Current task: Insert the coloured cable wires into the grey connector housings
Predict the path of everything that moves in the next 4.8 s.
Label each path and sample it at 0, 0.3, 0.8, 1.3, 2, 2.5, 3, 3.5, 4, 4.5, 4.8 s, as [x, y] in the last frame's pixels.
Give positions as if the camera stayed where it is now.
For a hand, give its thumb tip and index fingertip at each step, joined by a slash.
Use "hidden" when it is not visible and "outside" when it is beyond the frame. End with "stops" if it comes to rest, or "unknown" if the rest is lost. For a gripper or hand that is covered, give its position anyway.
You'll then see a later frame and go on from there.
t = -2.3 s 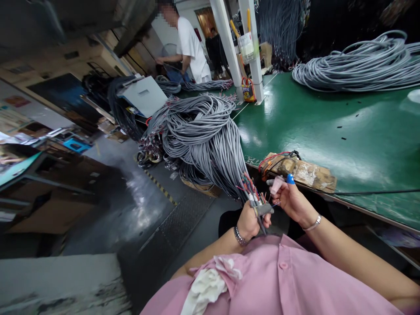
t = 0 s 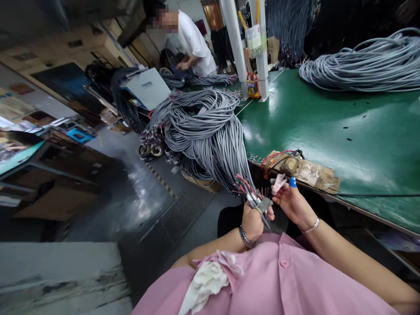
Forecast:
bunch of grey cables with coloured wire ends: [254, 199] [263, 205] [240, 212] [253, 213] [246, 201] [260, 208] [248, 200] [254, 205] [255, 205] [251, 203] [250, 202]
left hand: [268, 200]/[270, 207] [277, 211]/[272, 211] [254, 213]/[257, 225] [270, 227]/[268, 222] [260, 206]/[263, 208] [276, 222]/[273, 225] [262, 200]/[266, 205] [269, 208]/[267, 209] [270, 207]/[270, 208] [266, 202]/[268, 210] [264, 202]/[266, 209]
right hand: [291, 179]/[278, 184] [287, 193]/[281, 195] [278, 211]/[273, 206] [259, 223]/[261, 219] [275, 216]/[270, 216] [271, 214]/[273, 213] [270, 211]/[271, 211] [265, 207]/[268, 205] [267, 205]/[268, 204] [268, 203]/[270, 207] [268, 202]/[269, 207]

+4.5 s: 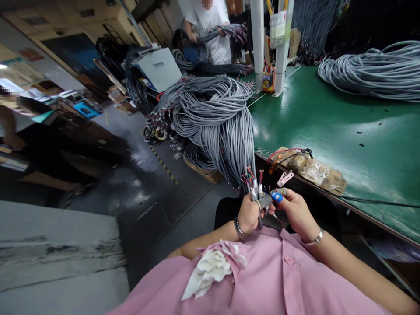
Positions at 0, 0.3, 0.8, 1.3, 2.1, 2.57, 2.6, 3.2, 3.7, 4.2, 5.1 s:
bunch of grey cables with coloured wire ends: [257, 193] [256, 193] [256, 192] [259, 186] [266, 183] [264, 183] [264, 183] [266, 183] [262, 186] [265, 184] [262, 186]
left hand: [271, 195]/[272, 202] [270, 195]/[270, 202] [270, 195]/[270, 203] [273, 195]/[268, 202] [277, 197]/[273, 200] [278, 191]/[275, 196] [278, 191]/[275, 196] [280, 192]/[277, 199] [278, 196]/[275, 203] [280, 192]/[275, 198] [276, 196]/[273, 201]
right hand: [274, 195]/[275, 199] [274, 194]/[274, 200] [274, 193]/[274, 198] [300, 178]/[286, 183] [299, 172]/[283, 179] [293, 174]/[284, 182] [292, 174]/[283, 183] [294, 175]/[283, 183] [292, 176]/[286, 180] [297, 172]/[283, 178] [300, 170]/[284, 176]

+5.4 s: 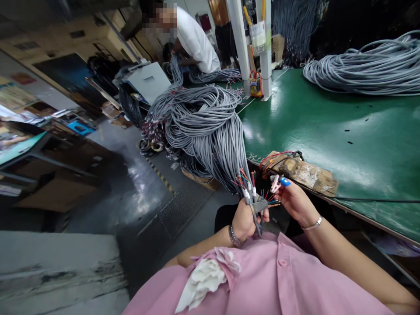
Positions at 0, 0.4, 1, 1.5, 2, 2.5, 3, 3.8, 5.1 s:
right hand: [282, 180]/[276, 182] [287, 177]/[270, 186] [287, 177]/[276, 182] [287, 179]/[274, 185] [290, 176]/[275, 182] [272, 203]/[271, 205] [274, 201]/[272, 202] [266, 199]/[270, 204] [287, 183]/[277, 189]

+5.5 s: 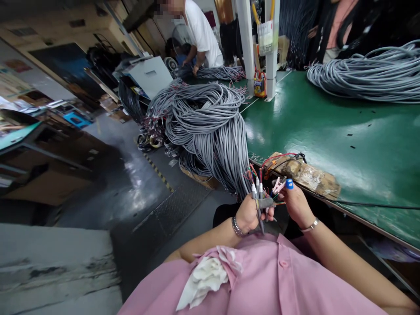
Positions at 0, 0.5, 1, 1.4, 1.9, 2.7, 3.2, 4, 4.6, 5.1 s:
bunch of grey cables with coloured wire ends: [257, 191] [259, 192] [254, 194] [257, 195] [252, 197] [254, 195] [251, 195] [251, 196] [264, 208] [253, 201]
left hand: [272, 200]/[271, 203] [274, 202]/[273, 206] [271, 199]/[270, 202] [274, 199]/[272, 203] [269, 200]/[268, 205] [270, 200]/[270, 204] [266, 197]/[266, 201] [266, 200]/[266, 205] [279, 219]/[275, 221] [269, 205]/[268, 210]
right hand: [287, 182]/[278, 191] [292, 179]/[279, 187] [287, 180]/[277, 188] [289, 178]/[278, 186] [283, 182]/[276, 187] [289, 180]/[279, 184] [284, 181]/[276, 186] [291, 183]/[279, 188] [270, 206]/[267, 207] [273, 207]/[272, 207]

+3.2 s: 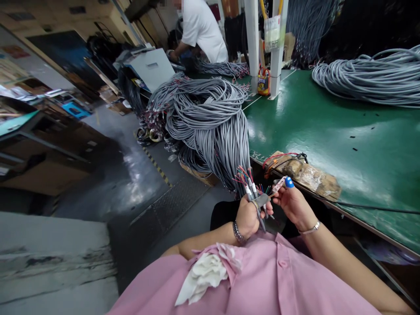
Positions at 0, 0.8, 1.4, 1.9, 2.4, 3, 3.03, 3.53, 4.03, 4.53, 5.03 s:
bunch of grey cables with coloured wire ends: [251, 192] [251, 193] [264, 207] [253, 198] [250, 199] [248, 199] [249, 199] [246, 196] [257, 191] [254, 196] [254, 192]
left hand: [267, 195]/[266, 199] [267, 198]/[266, 203] [279, 217]/[274, 220] [269, 203]/[268, 208] [267, 204]/[268, 210] [263, 202]/[265, 207] [263, 202]/[265, 208] [263, 199]/[264, 205] [275, 197]/[275, 201] [272, 201]/[272, 207] [272, 196]/[271, 201]
right hand: [285, 180]/[277, 185] [292, 183]/[280, 187] [270, 204]/[267, 206] [274, 206]/[272, 205] [270, 203]/[270, 206] [267, 200]/[267, 202] [266, 200]/[267, 202] [288, 187]/[280, 193] [290, 179]/[279, 183] [292, 179]/[278, 186] [288, 182]/[279, 188]

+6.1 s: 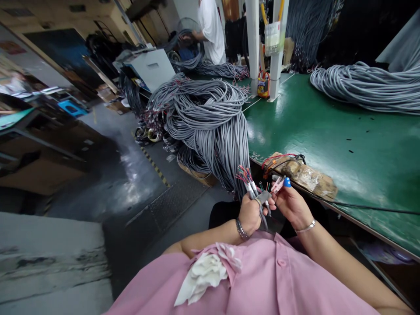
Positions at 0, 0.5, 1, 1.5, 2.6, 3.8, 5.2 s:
bunch of grey cables with coloured wire ends: [252, 191] [249, 195] [249, 205] [254, 220] [257, 206] [249, 199] [251, 202]
left hand: [269, 192]/[266, 196] [266, 198]/[265, 202] [263, 208]/[265, 205] [270, 236]/[267, 213] [270, 212]/[272, 202] [263, 201]/[261, 209] [264, 203]/[263, 211]
right hand: [287, 179]/[274, 186] [295, 182]/[284, 186] [290, 201]/[284, 198] [259, 228]/[260, 221] [273, 215]/[271, 215] [270, 210]/[271, 213] [268, 202]/[270, 205]

